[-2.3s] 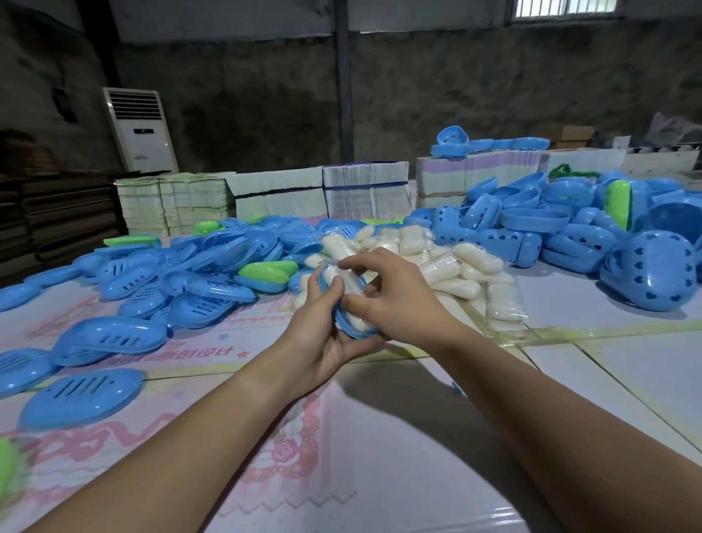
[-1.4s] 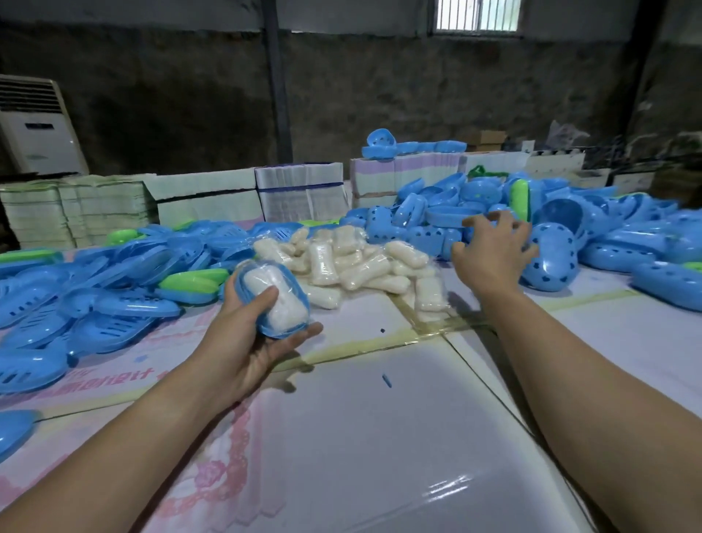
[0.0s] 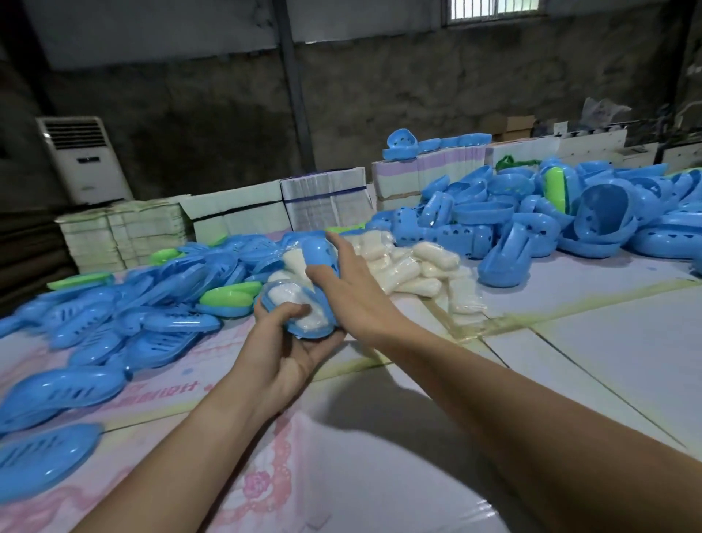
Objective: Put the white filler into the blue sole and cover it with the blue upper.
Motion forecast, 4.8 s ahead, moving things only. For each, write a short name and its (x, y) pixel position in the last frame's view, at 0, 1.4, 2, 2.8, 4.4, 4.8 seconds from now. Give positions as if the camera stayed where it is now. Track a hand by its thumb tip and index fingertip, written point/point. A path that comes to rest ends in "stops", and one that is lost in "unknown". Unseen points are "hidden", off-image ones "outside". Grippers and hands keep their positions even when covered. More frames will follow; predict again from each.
blue slotted sole: (296, 320) (309, 314) (308, 319) (312, 322) hidden hidden
blue perforated upper: (320, 257) (318, 310) (316, 316) (315, 321) outside outside
left hand: (317, 313)/(317, 281) (304, 288)/(302, 266) (302, 288)/(304, 280) (309, 297)/(307, 274) unknown
right hand: (309, 264)/(322, 226) (311, 296)/(316, 252) (311, 300)/(317, 256) (314, 309)/(313, 263) (676, 279)/outside outside

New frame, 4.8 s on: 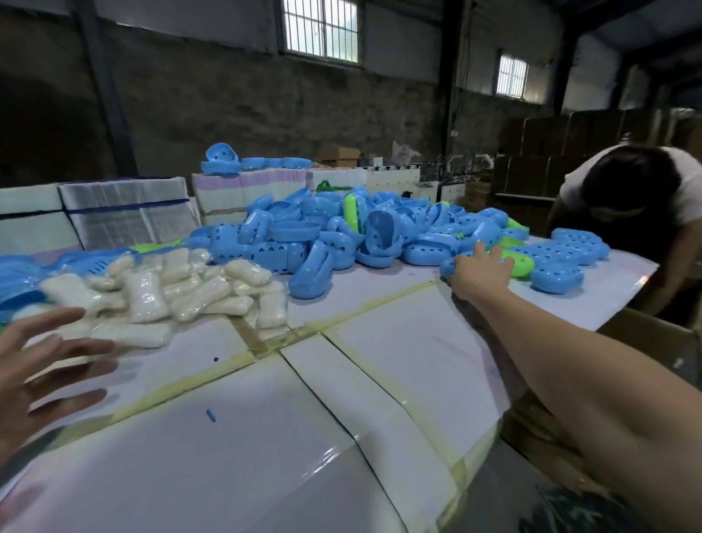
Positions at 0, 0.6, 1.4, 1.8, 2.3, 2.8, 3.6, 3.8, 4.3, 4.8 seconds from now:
blue perforated upper: (454, 268) (479, 268) hidden hidden hidden hidden hidden hidden hidden hidden
blue slotted sole: hidden hidden hidden hidden hidden outside outside outside (59, 341) (67, 347)
white wrapped filler: hidden hidden hidden hidden hidden hidden hidden hidden (33, 309) (46, 317)
right hand: (462, 275)/(461, 271) (316, 249)/(317, 238) (66, 362)/(45, 354) (43, 379)/(27, 368) (49, 375)/(30, 365) (112, 336)/(103, 322) (102, 353)/(124, 323) (106, 332)/(113, 314) (43, 311)/(51, 302) (64, 332)/(34, 308)

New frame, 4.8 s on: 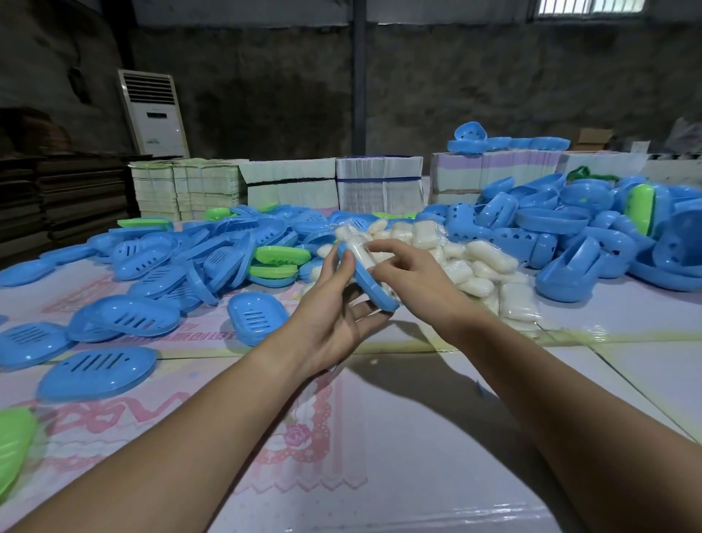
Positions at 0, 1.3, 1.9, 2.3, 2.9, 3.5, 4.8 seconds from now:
blue slotted sole: (366, 282) (374, 290) (388, 300) (389, 303) (388, 299) (382, 295) (389, 294)
white wrapped filler: (362, 256) (380, 277) (397, 287) (398, 290) (398, 293) hidden hidden
blue perforated upper: (575, 264) (556, 243) (458, 232) (416, 234) (404, 249) (398, 271) (402, 288)
left hand: (357, 254)/(364, 242) (362, 255)/(386, 264) (381, 265)/(395, 273) (379, 264)/(407, 285) (376, 260)/(394, 263) (376, 258)/(393, 267) (389, 266)/(387, 248)
right hand: (372, 271)/(359, 247) (549, 265)/(548, 238) (491, 220)/(482, 203) (414, 242)/(410, 214) (388, 265)/(387, 227) (384, 278)/(378, 241) (391, 285)/(387, 248)

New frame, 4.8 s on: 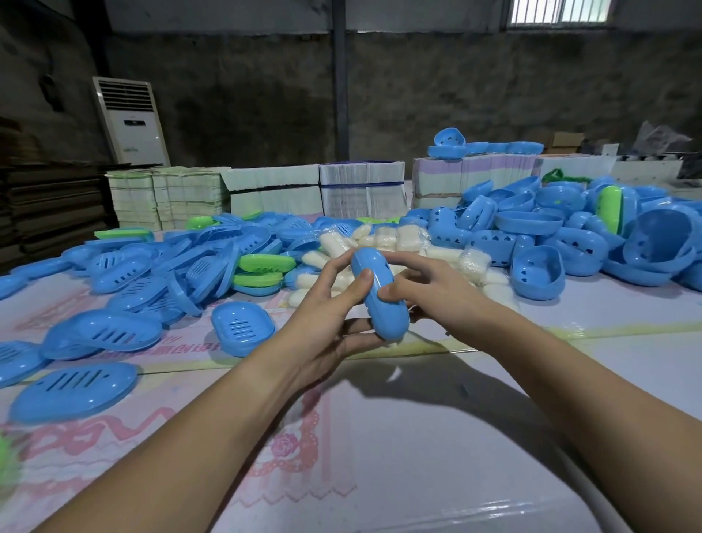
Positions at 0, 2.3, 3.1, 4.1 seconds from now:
blue perforated upper: (384, 293) outside hidden hidden
left hand: (372, 272)/(370, 253) (342, 253)/(364, 261) (271, 277)/(272, 267) (255, 255)/(256, 247)
right hand: (375, 290)/(370, 254) (507, 239)/(506, 229) (346, 302)/(332, 294) (355, 299)/(341, 292)

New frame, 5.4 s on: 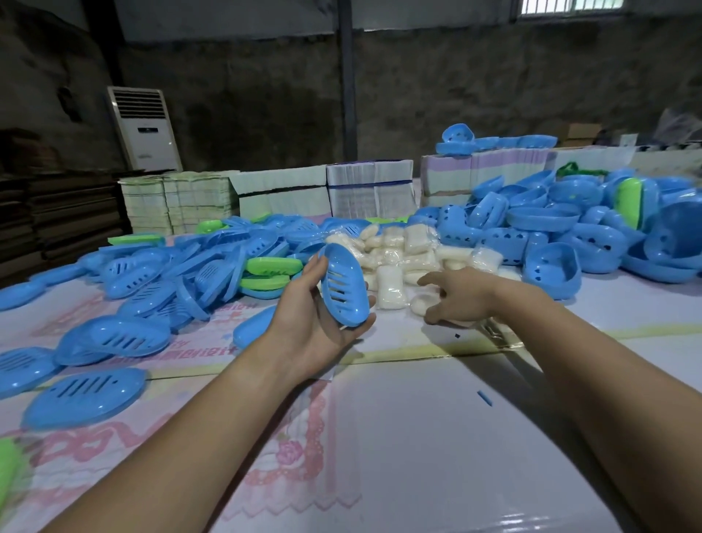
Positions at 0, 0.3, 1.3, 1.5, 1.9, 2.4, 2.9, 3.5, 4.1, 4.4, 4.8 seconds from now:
blue slotted sole: (343, 285) (349, 287) (359, 305) (357, 305) (361, 307) (361, 307) (358, 306) (355, 306) (351, 306) (345, 297) (343, 281)
white wrapped filler: (430, 308) (432, 305) (370, 295) (368, 293) (372, 296) (371, 296) (369, 295) (367, 295) (364, 303) hidden hidden
blue perforated upper: (552, 270) (552, 270) (552, 270) (552, 270) (539, 265) (523, 258) (509, 251) (382, 261) (371, 269) (363, 279) (357, 273)
left hand: (331, 257)/(357, 263) (341, 263)/(340, 248) (360, 269)/(367, 254) (354, 269)/(359, 250) (358, 272)/(363, 251) (356, 272)/(362, 254) (355, 271)/(359, 252) (357, 264)/(361, 246) (357, 266)/(355, 251) (346, 260)/(347, 248) (346, 259)/(337, 241)
right hand: (424, 316)/(417, 276) (410, 284)/(406, 251) (367, 262)/(360, 255) (453, 246)/(456, 226) (527, 276)/(520, 248) (522, 259)/(530, 234) (501, 259)/(516, 235) (378, 261)/(370, 230) (369, 283)/(357, 227) (352, 291)/(352, 230) (346, 286)/(355, 225)

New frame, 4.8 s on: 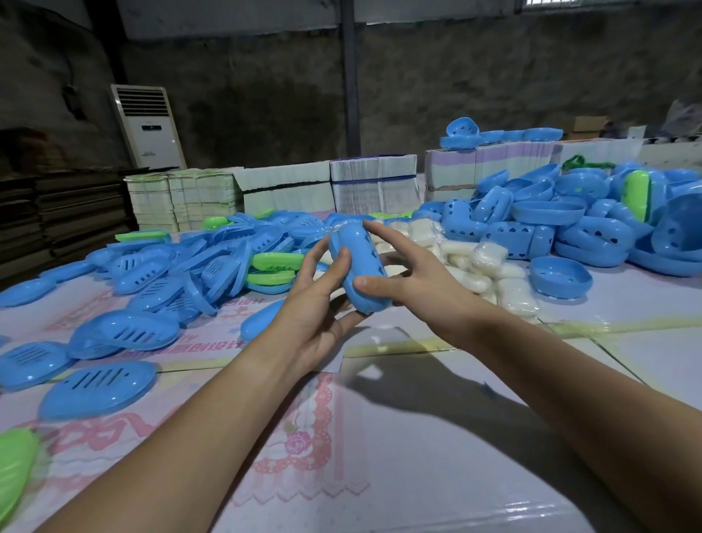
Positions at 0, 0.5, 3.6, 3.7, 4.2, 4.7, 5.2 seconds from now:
blue perforated upper: (363, 266) (364, 266) outside outside hidden hidden hidden

